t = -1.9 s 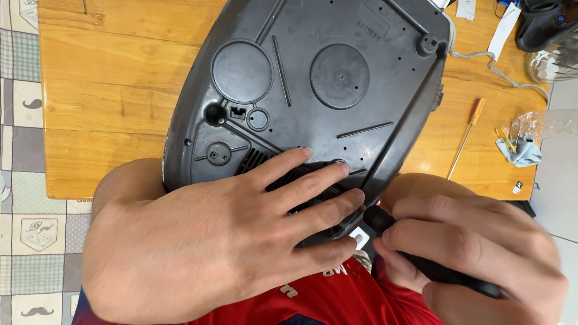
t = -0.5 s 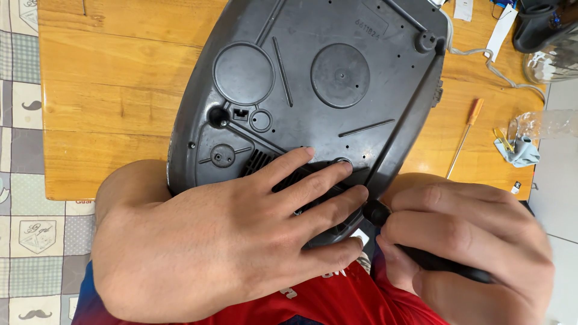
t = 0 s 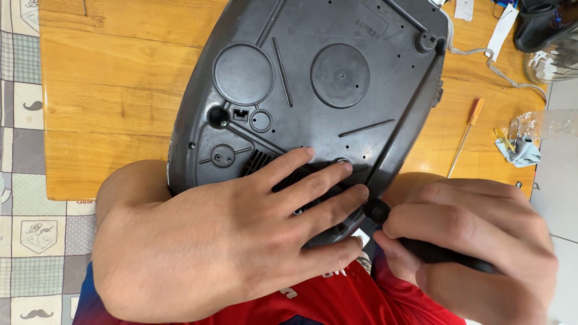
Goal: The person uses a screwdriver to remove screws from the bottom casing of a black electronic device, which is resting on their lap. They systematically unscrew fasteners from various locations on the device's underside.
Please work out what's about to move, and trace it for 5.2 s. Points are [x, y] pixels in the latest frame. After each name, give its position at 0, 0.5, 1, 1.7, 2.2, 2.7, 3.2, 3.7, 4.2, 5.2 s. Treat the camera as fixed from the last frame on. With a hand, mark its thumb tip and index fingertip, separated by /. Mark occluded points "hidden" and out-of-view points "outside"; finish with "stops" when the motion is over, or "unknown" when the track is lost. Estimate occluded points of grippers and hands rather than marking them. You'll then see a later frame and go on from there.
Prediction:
right hand: [379, 232]/[411, 253] [374, 234]/[412, 258] [382, 241]/[437, 274] [376, 227]/[404, 248] [383, 235]/[393, 245] [377, 230]/[454, 278] [371, 235]/[447, 278] [374, 227]/[425, 267] [378, 228]/[441, 276] [375, 239]/[471, 286]

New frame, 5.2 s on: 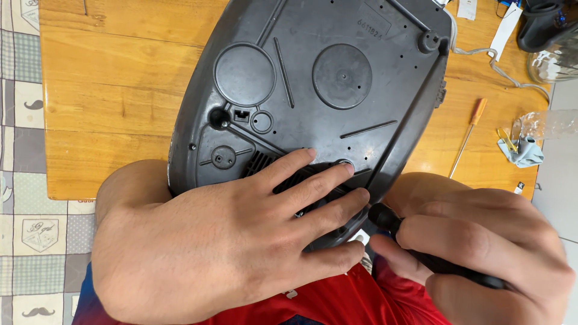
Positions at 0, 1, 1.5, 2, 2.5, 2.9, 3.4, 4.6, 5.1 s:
black-handled screwdriver: [433, 261] [435, 259] [436, 258] [438, 257] [437, 259] [437, 259] [438, 260] [429, 232] [427, 239]
left hand: [304, 252]/[355, 247] [305, 252]/[351, 250] [304, 255]/[344, 254] [307, 258]/[335, 253] [314, 258]/[330, 253] [310, 253]/[337, 251] [303, 250]/[334, 248] outside/[178, 26] [216, 9]/[206, 42]
right hand: [377, 241]/[473, 289] [384, 239]/[459, 282] [382, 235]/[407, 239] [382, 235]/[406, 245] [379, 244]/[405, 241] [381, 244]/[460, 290] [386, 249]/[434, 279] [385, 263]/[423, 245] [380, 247]/[434, 260]

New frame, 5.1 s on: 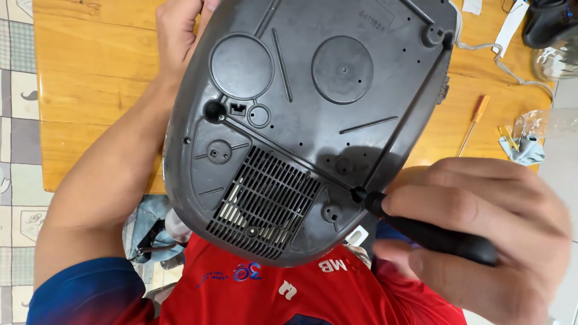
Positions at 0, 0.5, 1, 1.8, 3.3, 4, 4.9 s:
black-handled screwdriver: [424, 232] [435, 241] [429, 234] [436, 222] [431, 224] stops
right hand: [376, 240]/[431, 254] [374, 234]/[422, 244] [380, 228]/[457, 256] [399, 230]/[441, 243] [377, 227]/[414, 226] [389, 235]/[476, 258] [385, 228]/[456, 247]

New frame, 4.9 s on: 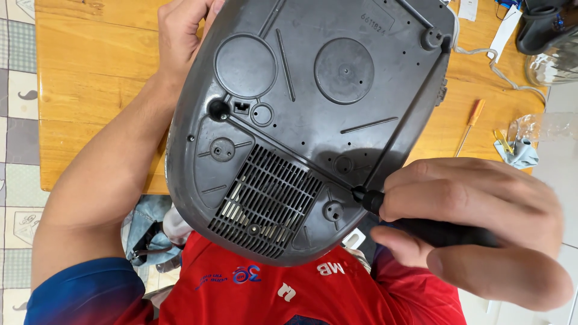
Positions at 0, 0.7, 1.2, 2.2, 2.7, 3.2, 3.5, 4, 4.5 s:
black-handled screwdriver: [426, 228] [425, 230] [425, 218] [426, 212] [425, 225] [412, 222] [407, 220] [408, 216] [412, 215]
right hand: [381, 229]/[449, 248] [386, 233]/[460, 258] [393, 253]/[409, 217] [487, 227]/[449, 234] [464, 254]/[465, 260] [475, 263]/[475, 268] [488, 258]/[481, 276] [491, 254]/[488, 269] [484, 256]/[493, 266]

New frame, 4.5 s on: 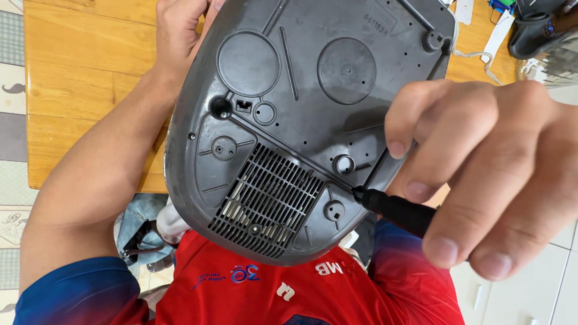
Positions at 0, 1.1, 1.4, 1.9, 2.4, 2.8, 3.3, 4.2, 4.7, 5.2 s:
black-handled screwdriver: [412, 217] [415, 217] [414, 215] [415, 211] [411, 208] [407, 208] [399, 205] [413, 201] [415, 204] [415, 212]
right hand: [483, 257]/[491, 267] [471, 256]/[490, 261] [469, 267]/[482, 254] [464, 253]/[484, 250] [476, 241]/[477, 237] [462, 243]/[468, 238] [461, 243]/[465, 246] [476, 246]/[477, 245] [486, 236]/[481, 254] [491, 247]/[484, 265]

